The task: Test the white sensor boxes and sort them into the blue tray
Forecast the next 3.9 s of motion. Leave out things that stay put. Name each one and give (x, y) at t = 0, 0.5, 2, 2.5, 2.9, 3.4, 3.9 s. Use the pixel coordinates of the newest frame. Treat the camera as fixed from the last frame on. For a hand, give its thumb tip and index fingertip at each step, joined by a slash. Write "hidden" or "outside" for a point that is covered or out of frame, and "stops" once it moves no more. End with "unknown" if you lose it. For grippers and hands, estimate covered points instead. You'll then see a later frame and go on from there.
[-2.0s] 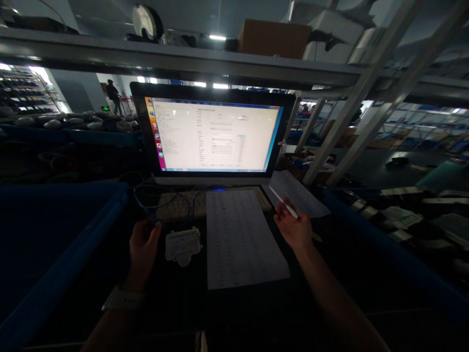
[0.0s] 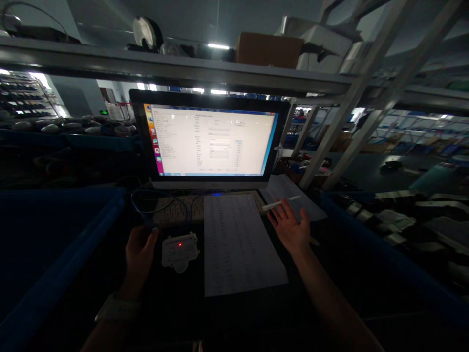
white pen: (281, 202) (281, 202) (275, 221) (274, 224) (272, 225) (276, 223) (286, 229)
printed paper sheet: (239, 243) (239, 243) (240, 244) (241, 255) (240, 253) (243, 253) (253, 259)
right hand: (301, 206)/(283, 201) (298, 206)/(285, 199) (267, 227)/(267, 219) (267, 233)/(266, 222) (267, 234)/(264, 223) (269, 226)/(269, 223) (278, 232)/(276, 229)

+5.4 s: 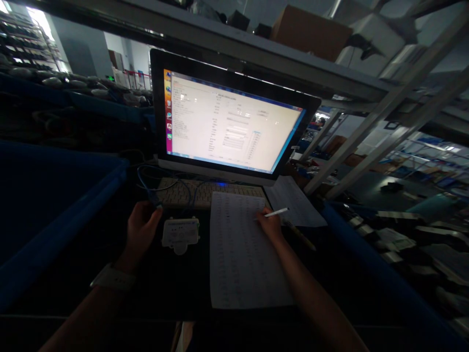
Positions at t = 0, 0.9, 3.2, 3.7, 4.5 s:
white pen: (274, 213) (280, 209) (400, 215) (199, 208) (252, 211)
white sensor box: hidden hidden (357, 206) (171, 241) (175, 219)
left hand: (162, 208)/(155, 206) (161, 209)/(141, 193) (151, 268)/(153, 243) (147, 269)/(138, 240) (170, 228)/(177, 206)
right hand: (257, 212)/(263, 219) (293, 201)/(278, 207) (364, 220)/(384, 201) (205, 219)/(179, 216) (240, 210)/(241, 200)

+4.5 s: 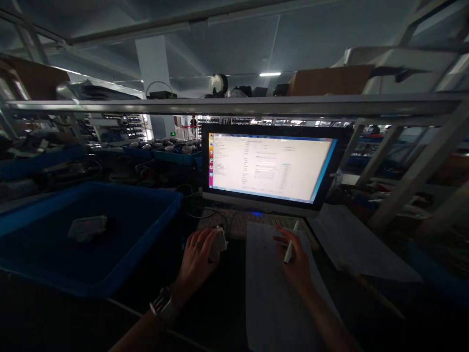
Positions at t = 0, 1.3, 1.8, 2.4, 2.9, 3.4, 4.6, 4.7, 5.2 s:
white pen: (291, 243) (303, 237) (305, 227) (300, 228) (305, 223) (295, 227) (308, 237) (308, 236) (315, 236)
white sensor box: (215, 243) (224, 244) stops
left hand: (211, 252)/(217, 231) (221, 258)/(226, 248) (220, 258)/(226, 248) (220, 264)/(227, 249) (220, 262)/(227, 248) stops
right hand: (277, 241)/(277, 230) (315, 232)/(313, 242) (334, 234)/(308, 224) (331, 233)/(304, 221) (327, 234)/(304, 225) (325, 234)/(301, 223) (322, 233)/(303, 223) (323, 234)/(303, 225) (336, 236)/(308, 226)

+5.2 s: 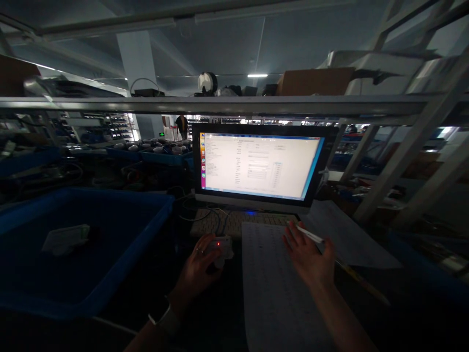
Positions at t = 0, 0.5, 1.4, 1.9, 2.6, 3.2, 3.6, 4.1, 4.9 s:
white pen: (309, 234) (292, 231) (298, 239) (297, 237) (297, 238) (301, 236) (408, 269) (440, 309) (431, 308)
blue cable: (198, 218) (198, 218) (198, 218) (198, 218) (211, 200) (213, 199) (211, 199) (218, 204) (221, 207)
left hand: (216, 263)/(221, 251) (218, 267)/(223, 253) (217, 267)/(223, 252) (181, 239)/(174, 247) (211, 242)/(210, 235) (211, 243)/(210, 234) (210, 247)/(207, 238) (210, 250)/(210, 241) (210, 248)/(212, 241)
right hand: (327, 232)/(301, 224) (323, 233)/(299, 221) (308, 233)/(298, 231) (310, 233)/(297, 231) (309, 232)/(296, 231) (314, 231)/(299, 230) (390, 253)/(381, 241) (397, 298)/(403, 288) (397, 302)/(397, 291)

